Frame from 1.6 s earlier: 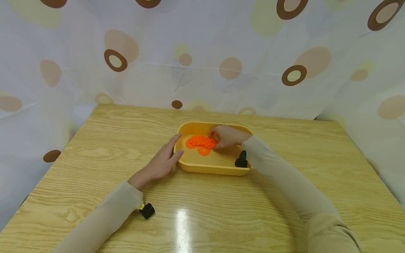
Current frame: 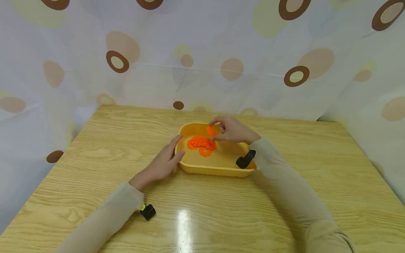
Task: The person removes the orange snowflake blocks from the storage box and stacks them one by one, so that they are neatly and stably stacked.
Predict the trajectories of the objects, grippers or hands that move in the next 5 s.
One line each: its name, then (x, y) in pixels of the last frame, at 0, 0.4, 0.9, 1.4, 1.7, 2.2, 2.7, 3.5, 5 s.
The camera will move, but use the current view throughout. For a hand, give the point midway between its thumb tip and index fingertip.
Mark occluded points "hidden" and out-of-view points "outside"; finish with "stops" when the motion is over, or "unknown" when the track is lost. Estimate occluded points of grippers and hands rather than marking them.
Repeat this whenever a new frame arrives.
orange snowflake block: (211, 131) (215, 126) (223, 125) (235, 128) (241, 130) (252, 133) (264, 136) (271, 148) (269, 156)
right hand: (214, 133) (217, 128) (225, 127) (237, 130) (242, 132) (253, 134) (264, 138) (271, 148) (271, 157)

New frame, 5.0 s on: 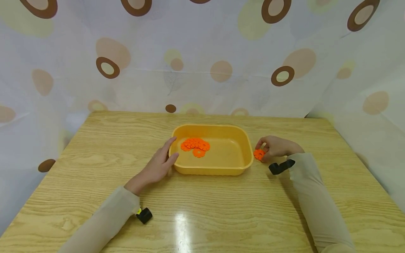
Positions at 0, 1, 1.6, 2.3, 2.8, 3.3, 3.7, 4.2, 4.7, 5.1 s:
right hand: (262, 154) (257, 141) (248, 132) (236, 127) (227, 125) (217, 129) (215, 132) (214, 136) (211, 142) (210, 146)

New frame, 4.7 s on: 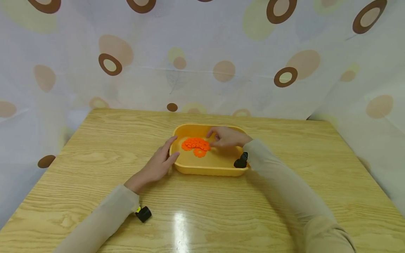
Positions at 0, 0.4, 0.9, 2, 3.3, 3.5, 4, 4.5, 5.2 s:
orange snowflake block: (205, 146) (205, 146) (206, 145) (207, 144) (209, 133) (211, 132) (216, 129) (225, 130) (247, 133)
right hand: (213, 142) (211, 145) (210, 145) (212, 144) (213, 134) (215, 133) (220, 131) (229, 131) (249, 134)

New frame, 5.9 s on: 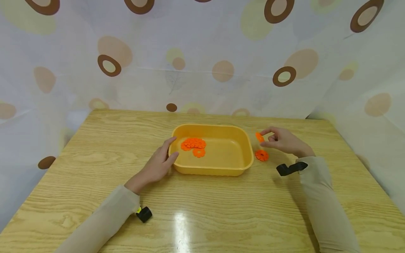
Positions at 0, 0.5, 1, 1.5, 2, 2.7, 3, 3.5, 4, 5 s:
orange snowflake block: (260, 138) (262, 150) stops
right hand: (262, 140) (265, 150) (265, 153) (266, 153) (266, 151) (262, 141) (258, 135) (240, 132) (224, 130) (208, 134)

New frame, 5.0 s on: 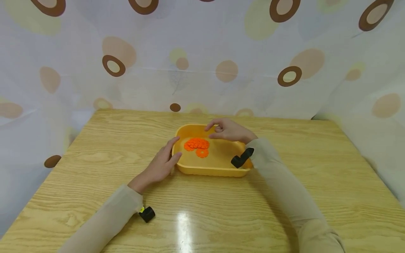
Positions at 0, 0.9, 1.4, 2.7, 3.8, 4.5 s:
orange snowflake block: (204, 144) (204, 144) (203, 144) (202, 145) (211, 131) (232, 128)
right hand: (212, 134) (207, 142) (208, 144) (206, 145) (216, 132) (236, 130)

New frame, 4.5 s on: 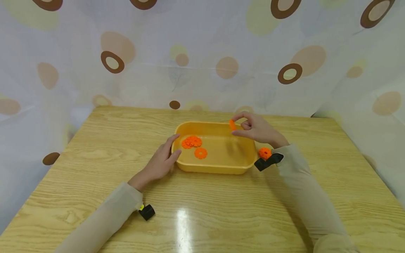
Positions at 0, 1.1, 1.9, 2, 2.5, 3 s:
orange snowflake block: (232, 126) (260, 129) (266, 148) stops
right hand: (235, 128) (261, 132) (268, 149) stops

